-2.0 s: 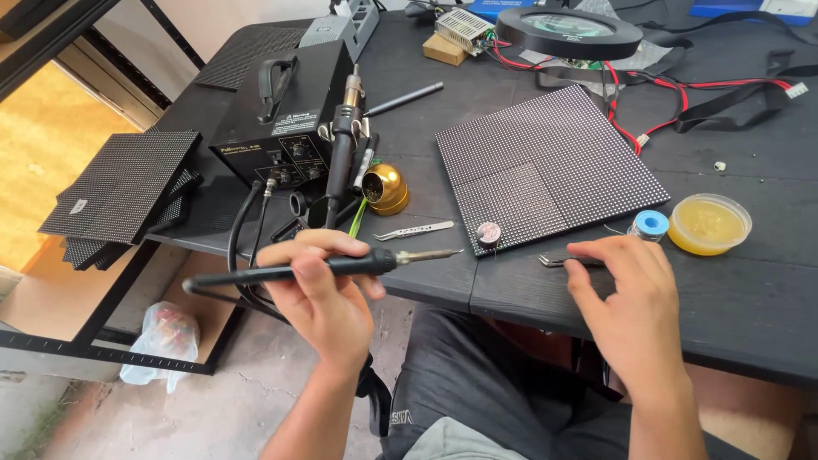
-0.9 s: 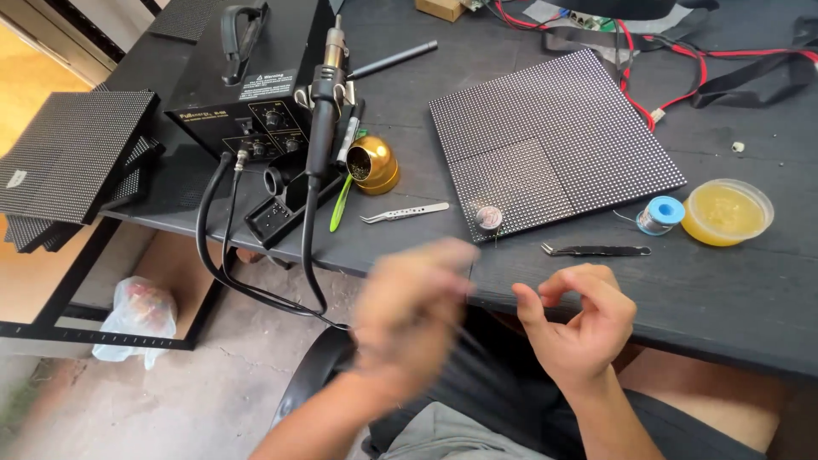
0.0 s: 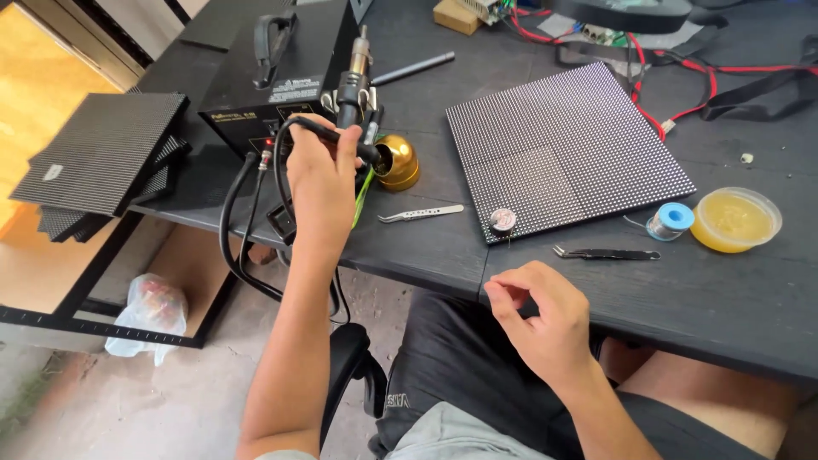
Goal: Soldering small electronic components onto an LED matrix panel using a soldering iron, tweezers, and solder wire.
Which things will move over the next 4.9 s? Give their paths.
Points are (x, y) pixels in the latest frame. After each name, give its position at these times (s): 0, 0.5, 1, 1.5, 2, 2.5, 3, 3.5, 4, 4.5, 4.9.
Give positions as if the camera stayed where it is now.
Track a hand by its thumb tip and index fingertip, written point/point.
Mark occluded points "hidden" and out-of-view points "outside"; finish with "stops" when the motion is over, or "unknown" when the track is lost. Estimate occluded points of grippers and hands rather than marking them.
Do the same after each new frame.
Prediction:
black-handled soldering iron: (362, 151) (355, 145) (552, 269) (638, 245) (602, 239) (600, 281) (632, 342) (632, 350) (632, 347) (623, 280) (626, 292)
small round desoldering wick spool: (502, 220) (502, 220) (502, 220) (502, 220) (499, 208) (488, 203) (489, 208) stops
left hand: (348, 129)/(335, 137) (333, 128)/(328, 132) (541, 333)/(543, 325) (555, 379)/(540, 393) (496, 219)/(497, 199) (485, 201)/(484, 187) (486, 200)/(484, 188) (485, 200)/(486, 187) (485, 196)/(484, 186) (421, 193)/(420, 180) (408, 201)/(418, 185)
right hand: (495, 284)/(499, 291) (505, 282)/(506, 291) (529, 316)/(568, 293) (653, 272)/(676, 267) (624, 257)/(639, 257) (621, 313)/(623, 274) (628, 377)/(623, 371) (633, 380)/(632, 379) (655, 353)/(624, 376) (627, 300)/(610, 338) (640, 311)/(641, 358)

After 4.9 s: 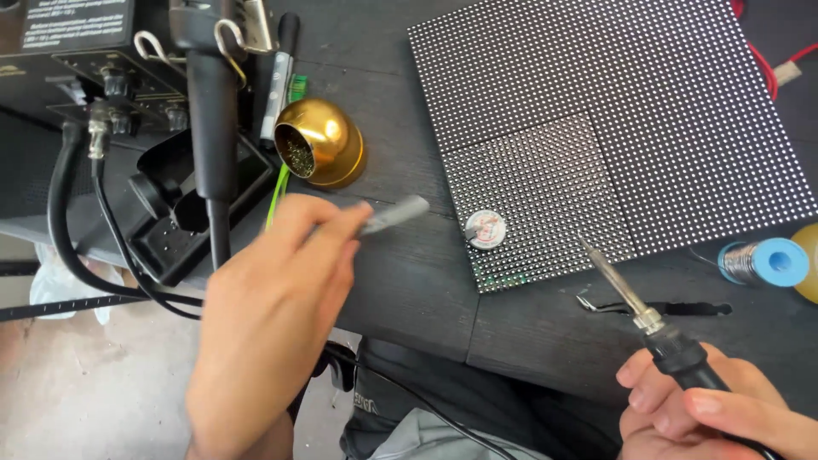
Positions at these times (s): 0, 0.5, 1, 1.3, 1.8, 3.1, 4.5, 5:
black-handled soldering iron: (674, 350) (720, 353) (671, 383) (638, 378) (634, 389) (633, 398) (622, 410) (622, 418)
silver curved tweezers: (371, 225) (396, 230) (409, 249) (417, 253) (422, 254) (426, 268) stops
left hand: (352, 252)/(367, 219) (432, 237)/(432, 226) (453, 235)/(469, 217) (468, 233)/(462, 225) (476, 231)/(468, 227) (480, 241)/(475, 232) stops
right hand: (695, 394)/(685, 451) (699, 395)/(681, 410) (648, 432)/(627, 432) (664, 420)/(637, 406) (638, 434)/(619, 429) (656, 426)/(620, 418) (656, 427)/(608, 429) (653, 416)/(607, 414)

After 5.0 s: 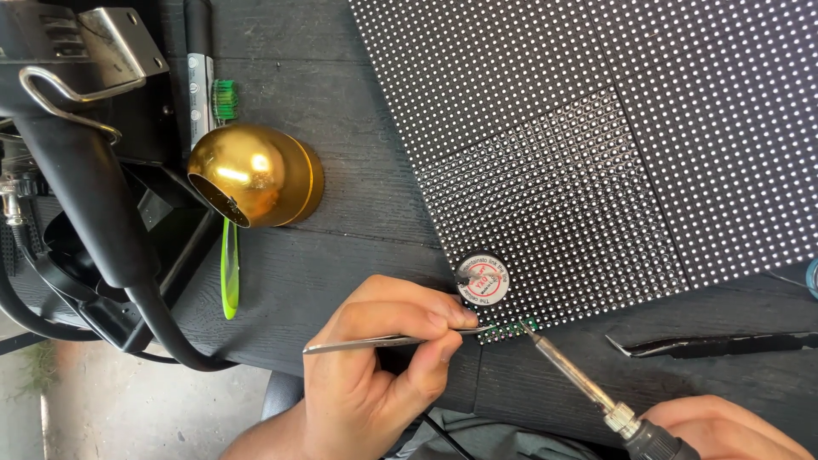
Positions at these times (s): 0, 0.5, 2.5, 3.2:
left hand: (450, 334)/(434, 331) (451, 335)/(435, 331) (434, 344)/(425, 329) (437, 343)/(427, 332)

